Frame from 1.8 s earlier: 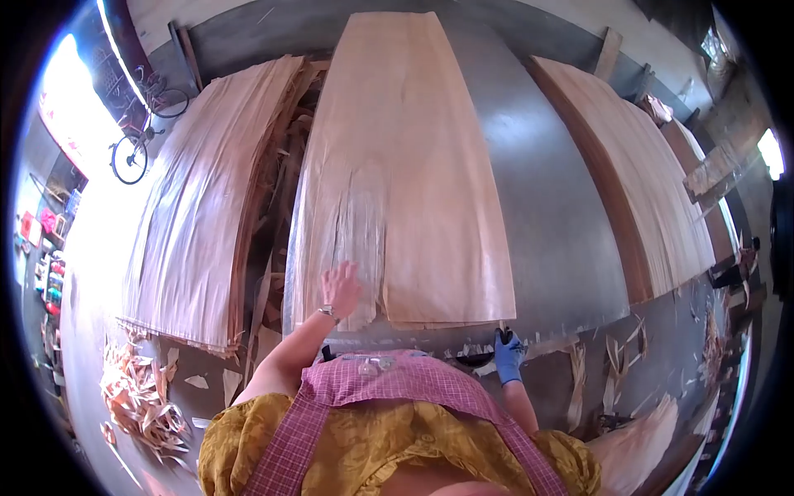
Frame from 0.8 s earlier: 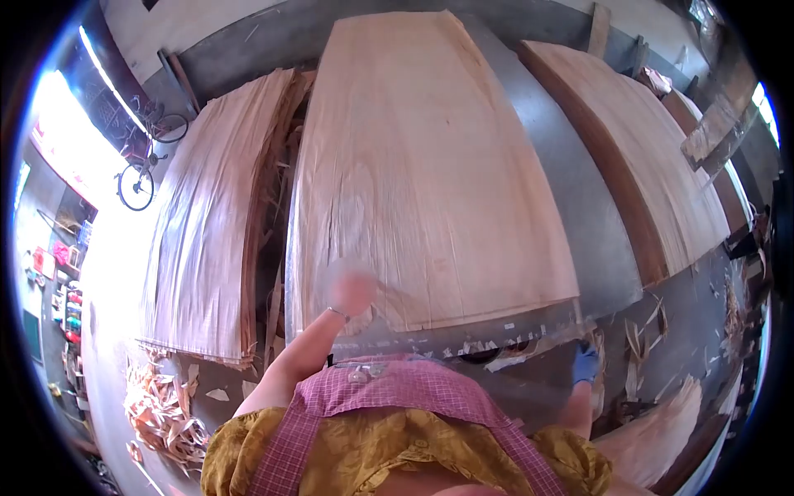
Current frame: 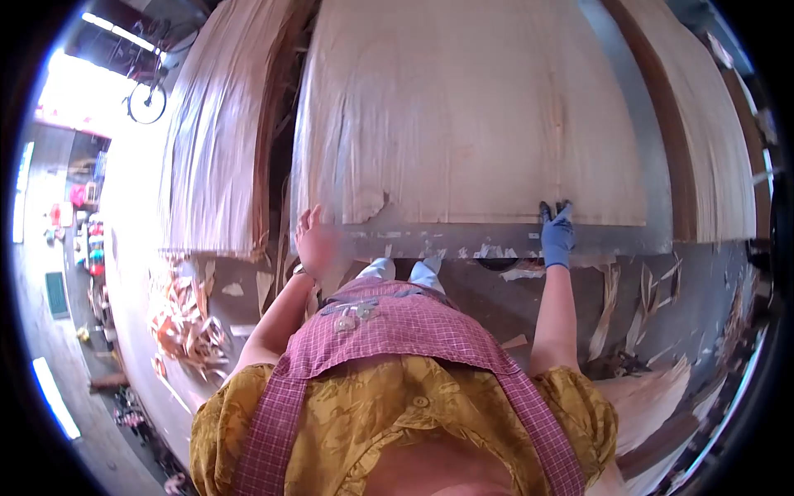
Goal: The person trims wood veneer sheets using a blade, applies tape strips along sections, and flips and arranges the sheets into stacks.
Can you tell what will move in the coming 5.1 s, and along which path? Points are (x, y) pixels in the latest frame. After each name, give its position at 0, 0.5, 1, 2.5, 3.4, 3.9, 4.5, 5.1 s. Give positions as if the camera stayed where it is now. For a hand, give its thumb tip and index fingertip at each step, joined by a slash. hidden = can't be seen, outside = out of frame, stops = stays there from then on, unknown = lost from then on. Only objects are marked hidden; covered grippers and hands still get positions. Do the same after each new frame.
dark utility knife: (558, 208) (523, 203) hidden (254, 370) (418, 411) (576, 398) (635, 405) (654, 410)
left hand: (332, 231)/(318, 208) (309, 308)/(300, 300) (310, 371)/(310, 371) (392, 361)/(396, 356) (504, 306)/(499, 309) (601, 324)/(596, 326) (665, 310)/(663, 311) (693, 336)/(691, 336)
right hand: (544, 207)/(570, 201) (513, 201)/(527, 202) (362, 270)/(360, 259) (258, 367)/(258, 359) (424, 408)/(416, 406) (573, 395)/(570, 394) (640, 399)/(632, 406) (655, 408)/(649, 420)

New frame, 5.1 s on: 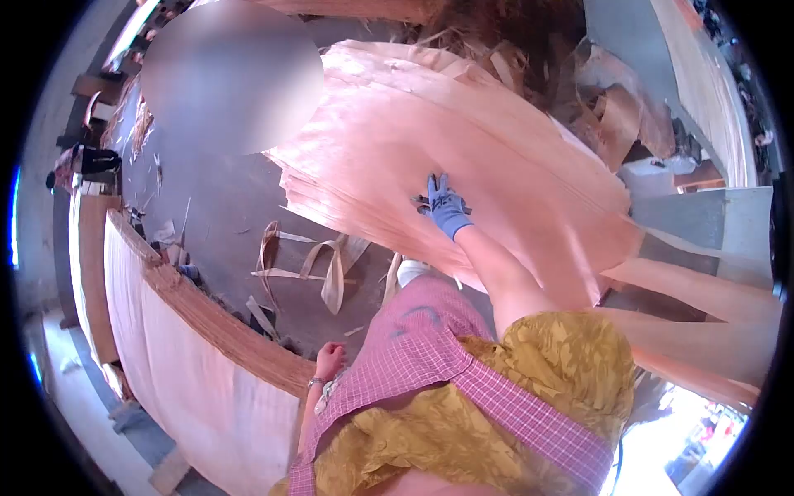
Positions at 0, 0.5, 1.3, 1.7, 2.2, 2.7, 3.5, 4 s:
pink veneer piece: (453, 180) (420, 189) (406, 237) (415, 238) (472, 300) (547, 420) outside outside
dark utility knife: (424, 201) (402, 219) (463, 332) hidden hidden hidden outside outside
left hand: (339, 346)/(342, 344) (324, 234)/(331, 243) (298, 218)/(319, 217) (222, 215)/(239, 212) (360, 191)/(372, 194) (554, 329)/(553, 334) (624, 474)/(619, 481) outside
right hand: (424, 210)/(436, 176) (408, 225)/(408, 214) (476, 334)/(469, 331) (483, 319)/(473, 299) (515, 412)/(526, 397) (535, 488)/(549, 485) outside outside

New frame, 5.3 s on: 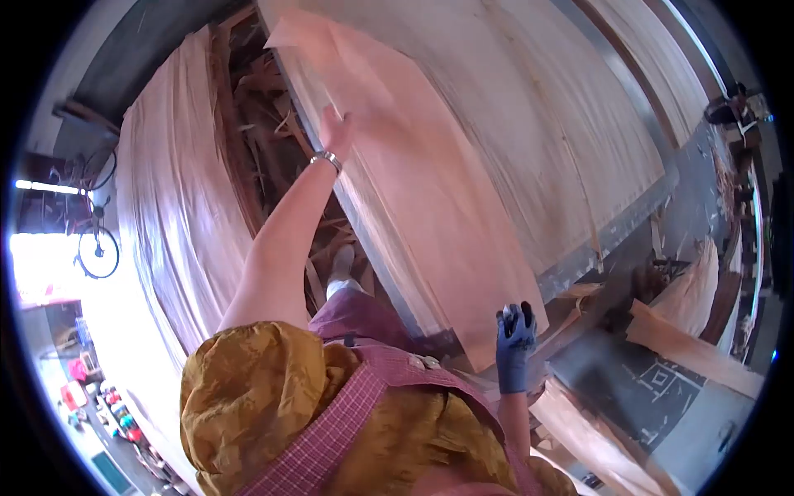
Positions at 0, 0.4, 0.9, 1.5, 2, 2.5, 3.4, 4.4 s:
pink veneer piece: (416, 186) (396, 137) (435, 177) (459, 119) (406, 134) (406, 133) (416, 146) (418, 110)
dark utility knife: (524, 312) (448, 326) (499, 367) (550, 356) (487, 320) (489, 283) (500, 244) (510, 248)
left hand: (350, 113)/(332, 106) (328, 54)/(313, 56) (335, 40)/(330, 47) outside (302, 21)/(301, 26) (311, 32)/(307, 42) (324, 24)/(322, 29) (344, 6)/(345, 9)
right hand: (504, 317)/(517, 306) (441, 321)/(454, 319) (494, 358)/(491, 368) (546, 338)/(542, 340) (483, 307)/(482, 313) (483, 285)/(504, 286) (498, 245)/(517, 250) (501, 245)/(517, 241)

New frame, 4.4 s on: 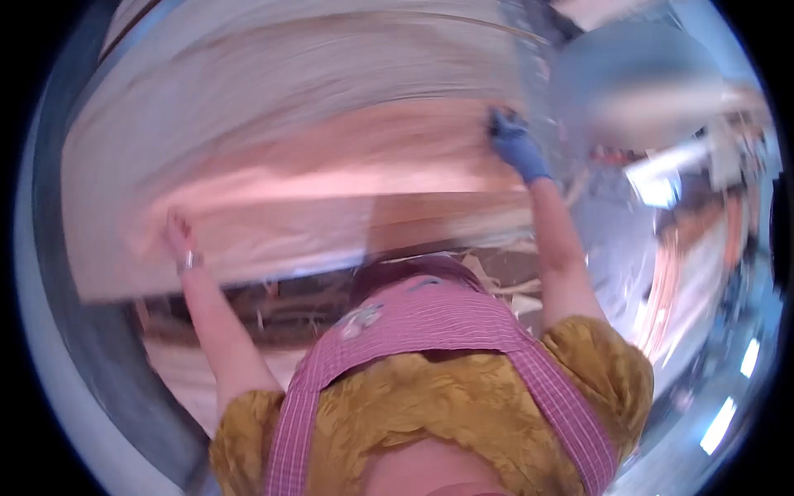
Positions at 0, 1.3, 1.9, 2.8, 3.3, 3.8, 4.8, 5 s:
pink veneer piece: (329, 161) (349, 164) stops
dark utility knife: (499, 122) (345, 120) (240, 184) (387, 207) (473, 200) (553, 193) (247, 162) (262, 151)
left hand: (171, 211)/(175, 210) (217, 186)/(204, 177) (220, 193)/(214, 178) (306, 195)/(299, 176) (350, 184)/(339, 169) (352, 182)/(341, 167) (267, 189)/(237, 182) (255, 176)/(226, 150)
right hand: (493, 128)/(494, 111) (349, 127)/(347, 117) (249, 192)/(252, 182) (394, 212)/(395, 203) (484, 205)/(480, 200) (558, 196)/(555, 189) (247, 178)/(248, 167) (257, 178)/(253, 167)

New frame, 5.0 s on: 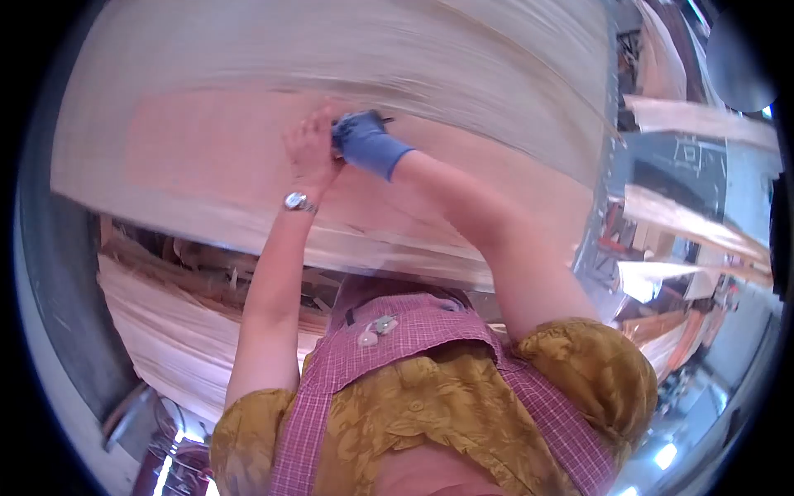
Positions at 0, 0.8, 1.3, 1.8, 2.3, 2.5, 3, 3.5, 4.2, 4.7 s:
pink veneer piece: (366, 186) (366, 186) (366, 186) (366, 186) (366, 186) (369, 183) (414, 203) (497, 204) stops
pink veneer offcut: hidden hidden hidden hidden hidden hidden (208, 172) (239, 276) (408, 346) (503, 333)
dark utility knife: (360, 124) (513, 155) (593, 196) (517, 195) (509, 189) (508, 190) (507, 191) (505, 186) (510, 196) (510, 196)
left hand: (346, 150)/(329, 105) (440, 171)/(449, 122) (440, 172)/(448, 124) (437, 164)/(434, 127) (290, 102)/(298, 82) (278, 106)/(283, 101) (263, 186)/(272, 146) (241, 340)/(233, 337) (410, 359)/(400, 363) (487, 333)/(482, 333)
right hand: (341, 151)/(341, 135) (517, 162)/(515, 153) (598, 202)/(596, 197) (527, 201)/(531, 195) (514, 193)/(516, 183) (514, 194)/(517, 183) (513, 193)/(517, 185) (512, 193)/(516, 183) (534, 231)/(541, 209) (619, 271)/(622, 259)

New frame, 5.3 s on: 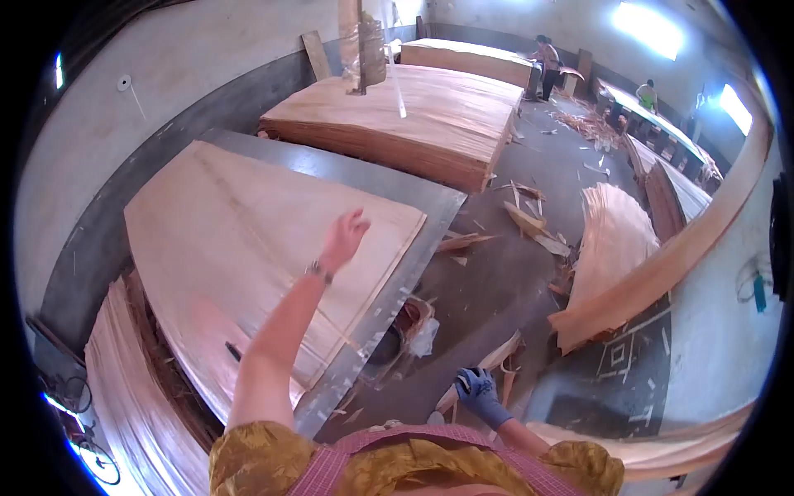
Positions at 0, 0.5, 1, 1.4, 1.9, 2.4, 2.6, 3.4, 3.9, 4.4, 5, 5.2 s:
white perforated tape strip: (399, 93) (413, 79) (444, 184) (510, 192) (507, 233) (443, 317) (426, 316) (363, 391) (386, 347) (345, 291) (238, 265) (227, 269)
left hand: (364, 223)/(357, 213) (421, 121)/(428, 126) (427, 277)/(427, 277) (473, 144)/(477, 149) (466, 197)/(465, 205) (424, 326)/(423, 331) (402, 346)/(401, 353) (388, 375)/(381, 377) (385, 348)/(382, 351) (282, 341)/(275, 346) (197, 298)/(193, 293) (194, 299)/(191, 293)
right hand: (457, 385)/(459, 375) (465, 301)/(468, 287) (453, 95)/(443, 99) (480, 169)/(473, 169) (478, 214)/(475, 191) (465, 312)/(461, 315) (449, 303)/(445, 292) (398, 359)/(389, 342) (401, 345)/(394, 343) (425, 239)/(421, 232) (218, 273)/(220, 276) (198, 276)/(200, 278)

